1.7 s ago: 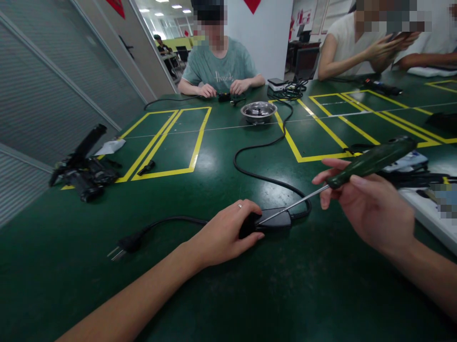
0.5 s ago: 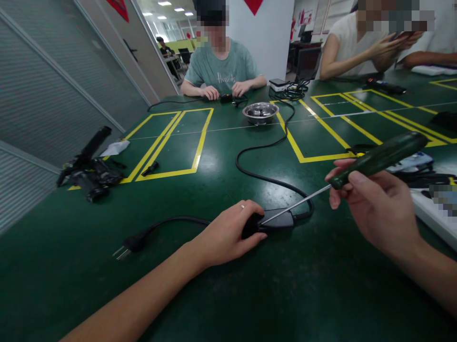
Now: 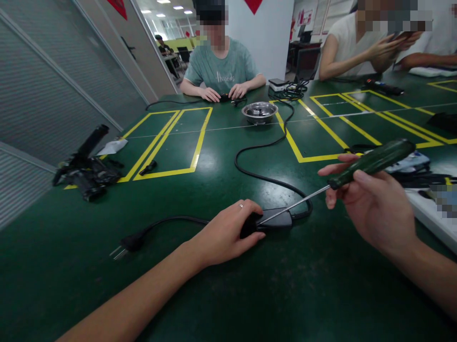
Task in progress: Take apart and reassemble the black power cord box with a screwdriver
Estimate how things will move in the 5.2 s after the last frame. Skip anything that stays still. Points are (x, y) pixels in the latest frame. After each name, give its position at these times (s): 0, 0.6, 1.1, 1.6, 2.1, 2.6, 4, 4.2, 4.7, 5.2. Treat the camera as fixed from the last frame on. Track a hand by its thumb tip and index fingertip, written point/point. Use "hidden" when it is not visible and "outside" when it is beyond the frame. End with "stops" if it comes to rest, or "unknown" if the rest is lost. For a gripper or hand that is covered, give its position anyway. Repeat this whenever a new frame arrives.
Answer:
green-handled screwdriver: (336, 183) (332, 182) (341, 190) (331, 190) (340, 190) (328, 175) (314, 158) (324, 171) stops
black box top cover: (268, 219) (268, 219) (268, 219) (268, 219) (268, 219) (263, 221) (156, 187) (198, 184) (272, 198) (301, 178)
black box bottom shell: (269, 228) (269, 228) (269, 228) (269, 228) (269, 228) (264, 233) (156, 196) (158, 196) (163, 197) (163, 197)
black power cord with inline circuit board: (268, 221) (268, 221) (268, 221) (268, 221) (268, 221) (263, 225) (155, 191) (132, 205) (132, 205) (157, 195)
left hand: (262, 237)/(264, 216) (261, 236)/(264, 216) (262, 236)/(265, 216) (262, 236)/(265, 216) (263, 239)/(265, 216) (259, 240)/(269, 213) (167, 194)/(163, 179) (206, 198)/(204, 179) (239, 219)/(238, 187) (164, 199)/(155, 193)
right hand: (354, 170)/(344, 158) (345, 172)/(340, 167) (351, 169)/(345, 175) (331, 169)/(325, 175) (326, 165)/(328, 181) (318, 174)/(322, 169) (311, 164)/(319, 154) (273, 190)/(274, 168) (274, 211)/(273, 190) (311, 162)/(295, 164)

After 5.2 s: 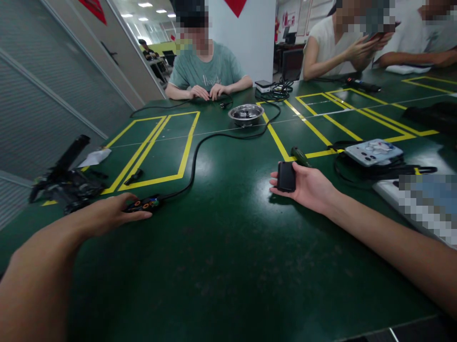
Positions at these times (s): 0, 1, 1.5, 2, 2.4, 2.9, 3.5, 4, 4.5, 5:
black box bottom shell: (144, 210) (144, 210) (144, 210) (198, 209) (253, 238) (250, 237) (248, 247) (250, 245) (253, 239) (254, 235)
black power cord with inline circuit board: (144, 204) (137, 181) (129, 175) (142, 179) (193, 190) (222, 210) (247, 236) (249, 235) (251, 231) (252, 227)
left hand: (152, 208)/(143, 202) (155, 185)/(135, 179) (149, 178)/(125, 174) (159, 182)/(142, 177) (209, 198)/(196, 187) (238, 223)/(230, 206) (260, 260)/(252, 231) (243, 248)/(250, 230) (246, 247)/(251, 225) (245, 242)/(264, 222)
right hand: (294, 161)/(280, 164) (271, 188)/(263, 170) (168, 220)/(161, 198) (218, 212)/(222, 206) (276, 259)/(267, 250) (277, 261)/(260, 243) (286, 248)/(266, 238) (285, 243)/(262, 235) (286, 238)/(263, 230) (283, 228)/(266, 220)

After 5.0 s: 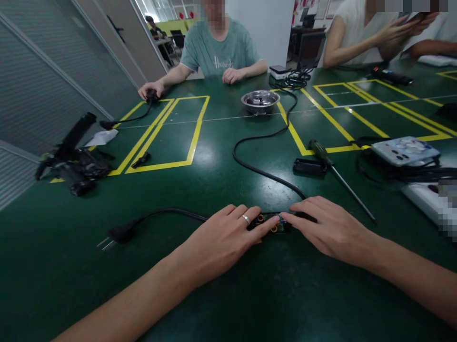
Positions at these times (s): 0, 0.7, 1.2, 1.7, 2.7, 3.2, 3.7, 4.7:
black box top cover: (310, 167) (310, 167) (310, 167) (310, 167) (310, 167) (306, 168) (310, 173) (323, 166)
black box bottom shell: (270, 232) (279, 232) (279, 231) (275, 228) (267, 224) stops
black power cord with inline circuit board: (268, 223) (274, 223) (274, 222) (271, 219) (265, 214) stops
left hand: (259, 237)/(280, 219) (257, 240)/(281, 222) (258, 238)/(280, 220) (260, 232)/(277, 215) (240, 220)/(249, 214) stops
right hand: (301, 226)/(282, 216) (300, 226)/(289, 219) (301, 227)/(291, 220) (289, 218)/(286, 220) (296, 214)/(287, 207) (309, 182)/(308, 161) (314, 180)/(312, 158) (325, 175)/(342, 138)

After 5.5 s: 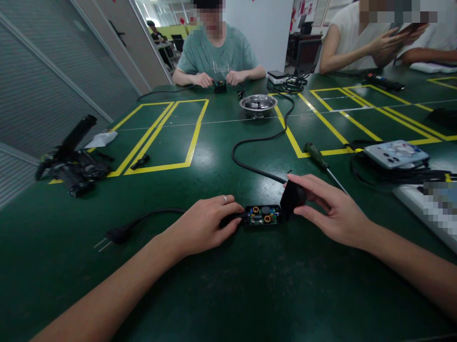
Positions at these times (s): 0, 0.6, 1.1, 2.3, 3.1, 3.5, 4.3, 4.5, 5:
green-handled screwdriver: (326, 167) (326, 167) (326, 167) (326, 167) (326, 167) (328, 169) (402, 140) (389, 145) (383, 158)
black box top cover: (293, 197) (288, 201) (264, 211) (261, 207) (270, 213) stops
black box bottom shell: (263, 224) (263, 224) (263, 224) (262, 220) (274, 226) stops
small black screw: (289, 172) (289, 172) (289, 172) (289, 172) (289, 172) (289, 172) (289, 172) (288, 173) (278, 208)
left hand: (240, 220)/(246, 214) (239, 221)/(246, 214) (238, 220)/(244, 216) (252, 224)/(263, 202) (269, 239)/(276, 202) (266, 235)/(276, 207) (258, 233)/(278, 222) stops
right hand: (299, 210)/(288, 177) (290, 221)/(277, 183) (280, 224)/(260, 210) (274, 225)/(261, 204) (319, 164)/(322, 154) (321, 171)/(323, 171) (366, 138)/(369, 135) (355, 143)/(357, 142) (356, 155)/(360, 155)

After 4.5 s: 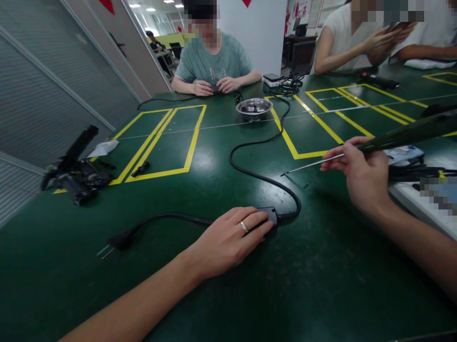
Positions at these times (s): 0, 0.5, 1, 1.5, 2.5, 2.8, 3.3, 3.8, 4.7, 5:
green-handled screwdriver: (368, 148) (354, 163) (351, 164) (348, 164) (357, 162) (354, 162) (352, 162) (351, 161) (344, 155) (354, 156)
small black screw: (283, 175) (274, 210) (274, 209) (276, 211) (278, 211) (277, 211) stops
left hand: (258, 236)/(274, 224) (257, 234)/(275, 223) (257, 234)/(275, 223) (258, 234)/(275, 223) (260, 236)/(275, 222) (262, 237)/(276, 221) (263, 236)/(276, 221) (258, 232)/(272, 218) (260, 232)/(274, 216) (260, 231)/(274, 214)
right hand: (346, 144)/(348, 142) (345, 156)/(348, 156) (342, 157)/(345, 156) (339, 158)/(341, 158) (347, 156)/(350, 157) (345, 157)/(345, 159) (349, 152)/(342, 159) (357, 158)/(342, 158) (355, 153)/(336, 153) (348, 149)/(332, 162)

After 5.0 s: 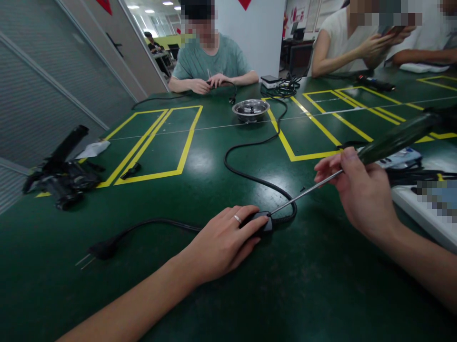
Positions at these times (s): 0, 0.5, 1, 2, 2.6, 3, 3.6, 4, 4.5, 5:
green-handled screwdriver: (355, 162) (355, 164) (348, 162) (343, 164) (351, 169) (344, 162) (387, 150) (387, 149) (360, 162) (331, 175)
small black screw: (303, 189) (303, 189) (303, 189) (303, 189) (303, 189) (303, 189) (303, 189) (301, 191) (266, 209) (249, 222)
left hand: (254, 238)/(269, 220) (254, 238)/(269, 220) (255, 238)/(269, 219) (255, 240)/(267, 219) (254, 239)/(267, 219) (256, 238)/(269, 217) (243, 238)/(250, 210) (240, 250)/(253, 235) (240, 241)/(250, 224) (244, 233)/(255, 208)
right hand: (346, 151)/(330, 166) (342, 153)/(331, 171) (355, 152)/(331, 155) (353, 149)/(334, 151) (359, 146)/(345, 153) (350, 150)/(345, 146) (403, 134)/(406, 126) (405, 134)/(408, 123) (374, 153)/(360, 151) (342, 164)/(330, 166)

